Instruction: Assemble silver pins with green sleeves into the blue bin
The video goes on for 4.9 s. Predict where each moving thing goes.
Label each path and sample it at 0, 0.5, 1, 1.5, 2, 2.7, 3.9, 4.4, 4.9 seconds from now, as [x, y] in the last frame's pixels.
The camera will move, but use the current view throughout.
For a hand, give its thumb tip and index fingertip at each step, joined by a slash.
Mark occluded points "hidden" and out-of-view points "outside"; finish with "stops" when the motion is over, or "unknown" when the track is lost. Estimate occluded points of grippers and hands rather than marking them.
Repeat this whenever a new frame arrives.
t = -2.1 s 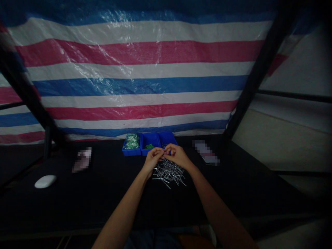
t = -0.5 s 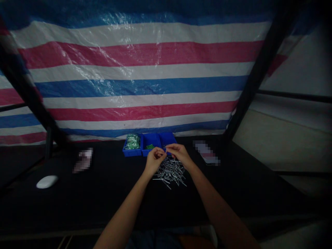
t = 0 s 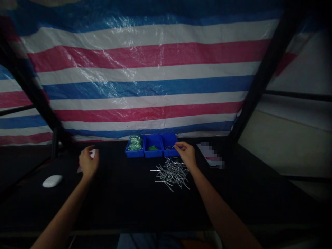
silver pin: hidden hidden hidden [168, 161] [168, 161] [169, 161] [168, 157] [166, 152] [166, 152]
left hand: [105, 150]/[102, 146] [82, 158]/[83, 155] [84, 158]/[84, 154] [83, 157]/[83, 153] [84, 157]/[83, 153] [82, 159]/[84, 152] [167, 159]/[167, 160] [169, 158]/[169, 156] [167, 156]/[167, 155]
right hand: [176, 146]/[175, 144] [175, 150]/[174, 146] [172, 169]/[171, 163] [171, 167]/[170, 164] [171, 168]/[170, 163] [171, 167]/[170, 164] [168, 159]/[167, 157] [167, 153]/[166, 148] [168, 150]/[165, 149]

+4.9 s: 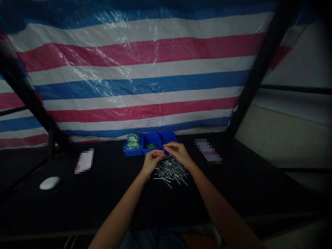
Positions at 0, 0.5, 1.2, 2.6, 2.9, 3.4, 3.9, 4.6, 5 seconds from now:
left hand: [165, 154]/[165, 153] [159, 150]/[159, 147] [161, 151]/[162, 149] [94, 158]/[77, 154] [94, 157]/[79, 154] [94, 157]/[80, 154] [94, 158]/[81, 154] [146, 142]/[146, 141] [163, 156]/[163, 156]
right hand: [165, 148]/[163, 147] [163, 156]/[163, 153] [164, 155]/[163, 153] [169, 149]/[169, 146] [169, 149]/[168, 146] [165, 157]/[163, 155] [167, 172]/[165, 166] [163, 161]/[164, 159] [163, 160]/[163, 159]

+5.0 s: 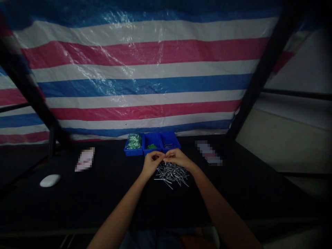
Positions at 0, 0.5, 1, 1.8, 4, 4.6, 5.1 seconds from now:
right hand: [164, 160]/[164, 160] [164, 163]/[163, 162] [168, 152]/[165, 150] [169, 151]/[167, 151] [168, 166]/[167, 161] stops

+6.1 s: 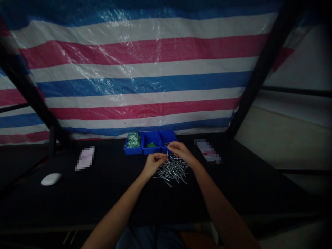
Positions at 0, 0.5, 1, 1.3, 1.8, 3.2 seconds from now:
silver pin: [168, 152] [165, 153] [162, 155] [163, 154] [163, 151] [168, 143]
left hand: [167, 158]/[168, 156] [163, 154]/[164, 152] [162, 154]/[162, 147] [162, 152]/[163, 150] [160, 152]/[160, 150] [106, 164]/[99, 158]
right hand: [169, 147]/[169, 149] [168, 151]/[168, 152] [162, 163]/[164, 160] [163, 162]/[165, 159] [167, 154]/[167, 152] [169, 148]/[169, 146]

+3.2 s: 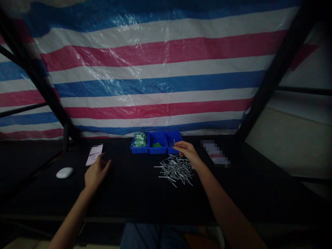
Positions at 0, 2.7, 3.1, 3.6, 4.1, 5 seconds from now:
left hand: [113, 161]/[107, 155] [104, 163]/[93, 154] [153, 153]/[153, 151] [174, 155]/[174, 156] [175, 156]/[175, 157] [169, 150]/[170, 148]
right hand: [174, 148]/[175, 146] [173, 164]/[171, 161] [173, 162]/[173, 161] [175, 150]/[175, 151] [175, 150]/[175, 151] [170, 158]/[169, 158]

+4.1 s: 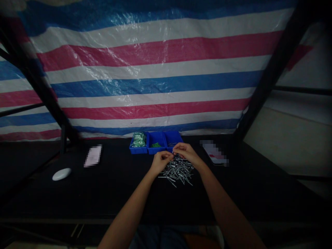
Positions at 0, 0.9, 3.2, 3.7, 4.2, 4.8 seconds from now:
left hand: [174, 156]/[175, 157] [168, 150]/[169, 148] [100, 153]/[90, 151] [120, 148]/[116, 144] [171, 150]/[172, 150] [174, 156]/[175, 159]
right hand: [174, 150]/[174, 151] [169, 159]/[168, 159] [174, 148]/[172, 144] [174, 164]/[172, 160] [172, 161]/[172, 160] [173, 151]/[171, 148]

